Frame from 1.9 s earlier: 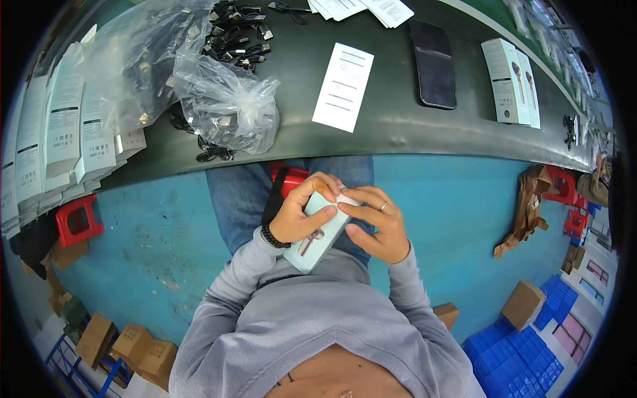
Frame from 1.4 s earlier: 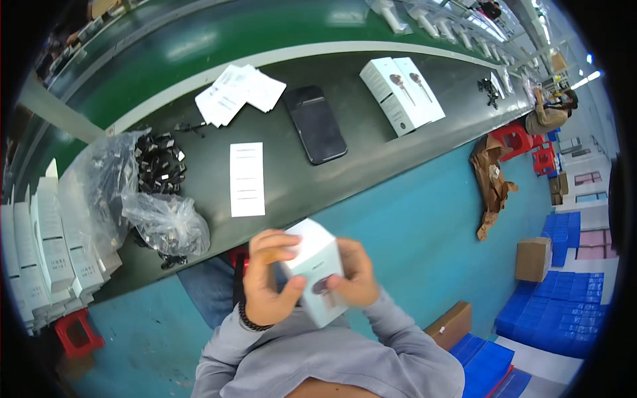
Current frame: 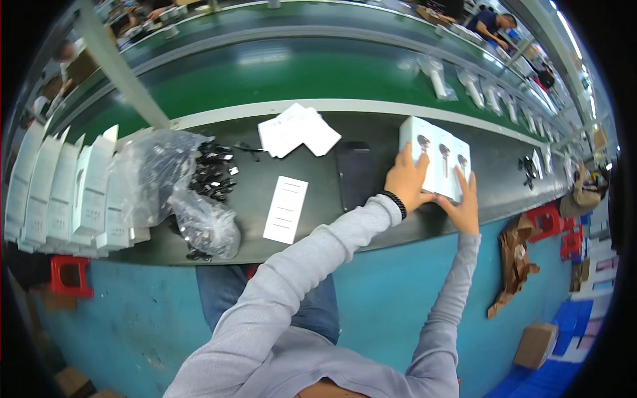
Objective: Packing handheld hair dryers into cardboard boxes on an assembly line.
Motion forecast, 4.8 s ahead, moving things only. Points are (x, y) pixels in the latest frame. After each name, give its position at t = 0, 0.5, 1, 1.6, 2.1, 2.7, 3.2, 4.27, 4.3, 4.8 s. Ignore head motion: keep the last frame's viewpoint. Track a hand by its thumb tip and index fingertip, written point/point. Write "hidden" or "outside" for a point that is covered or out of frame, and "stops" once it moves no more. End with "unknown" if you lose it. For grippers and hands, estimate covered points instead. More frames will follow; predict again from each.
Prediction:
mint hair dryer box: (461, 169) (450, 168) (446, 183) stops
mint hair dryer box: (94, 184) (94, 184) (102, 176) (265, 257) (249, 297) (242, 255) (235, 247) (232, 253) (234, 258) (230, 295)
white hair dryer in plastic bag: (436, 77) (436, 77) (436, 77) (436, 77) (436, 77) (436, 77) (420, 83) (408, 123) (407, 134) (373, 270)
left hand: (433, 199)/(425, 157) (337, 321)/(361, 282) (105, 221)/(81, 199) (242, 313)/(235, 299) (250, 327)/(231, 264) (239, 275)/(238, 233) (231, 258)/(224, 222) (224, 275)/(219, 230) (224, 281)/(219, 235) (233, 335)/(215, 283)
right hand: (443, 194)/(461, 169) (442, 196)/(457, 167) (446, 187)/(463, 165) (296, 288)/(364, 189) (286, 336)/(323, 241) (413, 62)/(431, 52) (405, 62)/(409, 59) (463, 68)/(469, 91) (465, 76)/(471, 100) (410, 232)/(437, 203)

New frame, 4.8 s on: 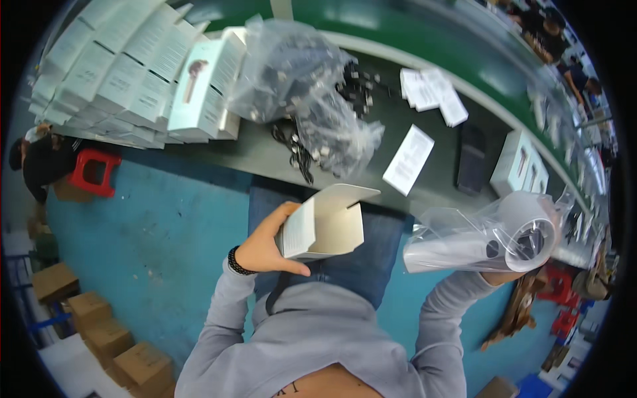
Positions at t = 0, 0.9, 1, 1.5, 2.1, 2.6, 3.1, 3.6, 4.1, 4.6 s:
mint hair dryer box: (317, 229) (316, 244) (309, 246) (305, 262) (309, 270) (318, 268) (320, 273) (352, 283) (356, 280) (357, 279)
white hair dryer in plastic bag: (493, 242) (349, 233) (339, 227) (322, 245) (315, 252) hidden hidden hidden hidden hidden
left hand: (311, 275)/(309, 211) (310, 280)/(315, 224) (306, 272)/(311, 223) (302, 277)/(311, 239) (303, 282)/(317, 234) (313, 277)/(323, 242) (318, 284)/(326, 264) (352, 287)/(346, 255) (353, 257)/(356, 245) (355, 254)/(359, 249)
right hand: (527, 221)/(546, 207) (384, 218)/(393, 241) (374, 215)/(383, 232) (343, 253)/(339, 248) (347, 261)/(351, 233) (329, 266)/(345, 240) (337, 284)/(343, 258) (361, 279)/(353, 250) (370, 269)/(365, 245) (377, 260)/(367, 243)

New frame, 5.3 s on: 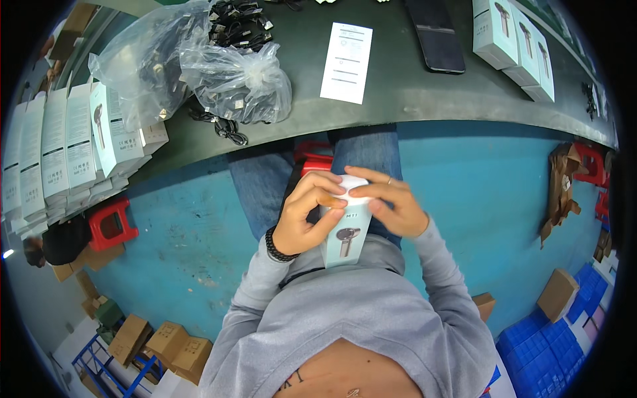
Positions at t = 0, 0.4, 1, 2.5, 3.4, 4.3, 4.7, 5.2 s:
mint hair dryer box: (346, 224) (386, 206) (548, 70) hidden (556, 69) stops
red plastic stool: (316, 160) (316, 160) (321, 173) (271, 237) (360, 173) (326, 177) (314, 180) (299, 183)
left hand: (340, 212)/(338, 207) (363, 203)/(360, 189) (336, 186)/(332, 165) (300, 117)/(290, 117) (368, 169)/(367, 165) (329, 216)/(334, 196) (311, 215)/(313, 187) (338, 175)/(333, 147)
right hand: (366, 207)/(350, 194) (350, 240)/(379, 174) (553, 76)/(552, 74) (330, 291)/(339, 288) (371, 217)/(368, 212) (452, 159)/(448, 152) unknown

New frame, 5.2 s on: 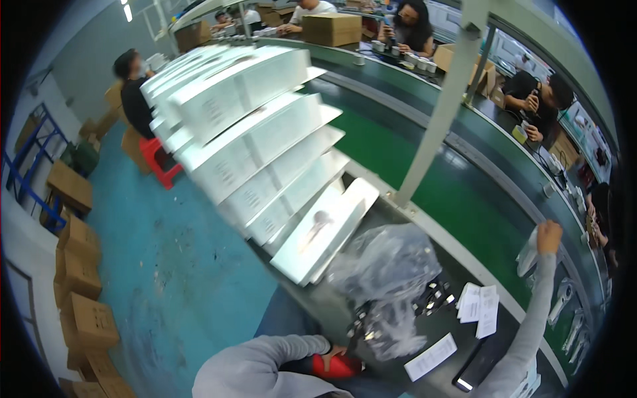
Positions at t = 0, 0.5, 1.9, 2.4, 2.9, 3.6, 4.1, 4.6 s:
mint hair dryer box: (317, 234) (317, 234) (337, 234) (272, 366) (271, 351) (304, 372) (306, 369) (307, 365)
white hair dryer in plastic bag: (530, 251) outside (370, 396) outside outside (333, 377) (324, 374) (327, 365)
left hand: (337, 367)/(351, 348) outside/(371, 388) (323, 256)/(331, 195) (264, 381)/(267, 355) (257, 373)/(269, 344) (282, 394)/(302, 359) (291, 390)/(304, 359) (291, 389)/(306, 354)
right hand: (542, 226)/(547, 226) outside outside (388, 396)/outside outside (347, 379)/(349, 395) (336, 389)/(339, 385) (336, 381)/(341, 378)

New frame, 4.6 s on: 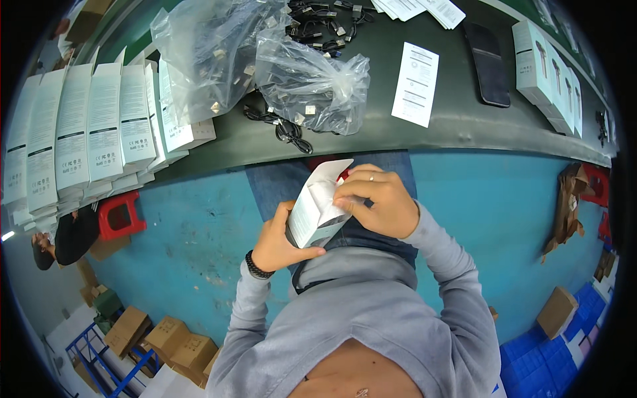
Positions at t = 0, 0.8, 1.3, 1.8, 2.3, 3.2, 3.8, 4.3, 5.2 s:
mint hair dryer box: (317, 214) (331, 208) (334, 215) (340, 210) (350, 213) (375, 252) stops
white hair dryer in plastic bag: (326, 197) (349, 195) hidden hidden hidden hidden hidden hidden hidden
left hand: (323, 254)/(300, 206) (334, 249)/(312, 196) (338, 244)/(337, 199) (340, 239)/(340, 199) (344, 229)/(335, 186) (375, 246)/(367, 222) (368, 217)/(375, 211) (374, 229)/(378, 220) (370, 228)/(373, 223)
right hand: (340, 208)/(340, 200) (349, 207)/(349, 184) (349, 216)/(341, 216) (345, 207)/(361, 199) (368, 220)/(369, 182) (387, 238)/(380, 217) (396, 219)/(390, 208) (397, 225)/(392, 215) (397, 232)/(392, 217)

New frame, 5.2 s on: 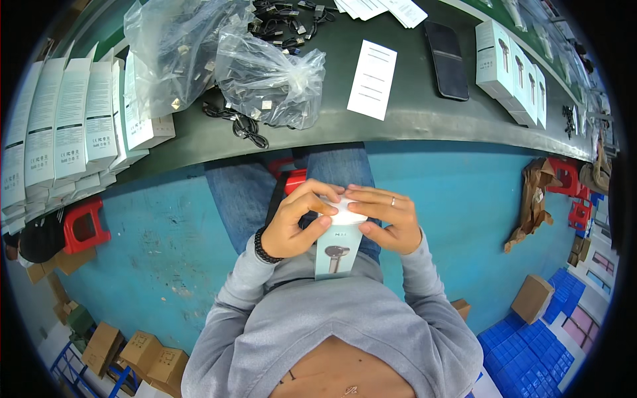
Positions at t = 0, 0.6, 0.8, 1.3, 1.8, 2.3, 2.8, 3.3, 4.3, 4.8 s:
mint hair dryer box: (527, 92) (527, 92) (527, 92) (527, 92) (527, 92) (529, 88) (530, 84) (531, 79) stops
mint hair dryer box: (338, 240) (343, 237) (338, 231) (550, 171) (543, 101) (550, 103) (552, 87) (554, 91) hidden hidden
mint hair dryer box: (147, 106) (147, 106) (147, 106) (147, 106) (147, 106) (147, 106) (147, 106) (147, 106) (153, 126) (168, 137)
left hand: (330, 219)/(332, 214) (341, 231)/(335, 219) (338, 224)/(329, 214) (485, 139)/(510, 101) (513, 124)/(531, 107) (528, 111)/(540, 80) (508, 106)/(513, 58) (166, 112)/(137, 83) (148, 194)/(115, 151) (180, 205)/(149, 145)
right hand: (358, 222)/(352, 207) (353, 238)/(352, 214) (337, 250)/(357, 197) (557, 171)/(563, 164) (539, 95)/(535, 92) (533, 94)/(545, 96) (537, 86)/(541, 77) (552, 106)/(547, 90) outside outside

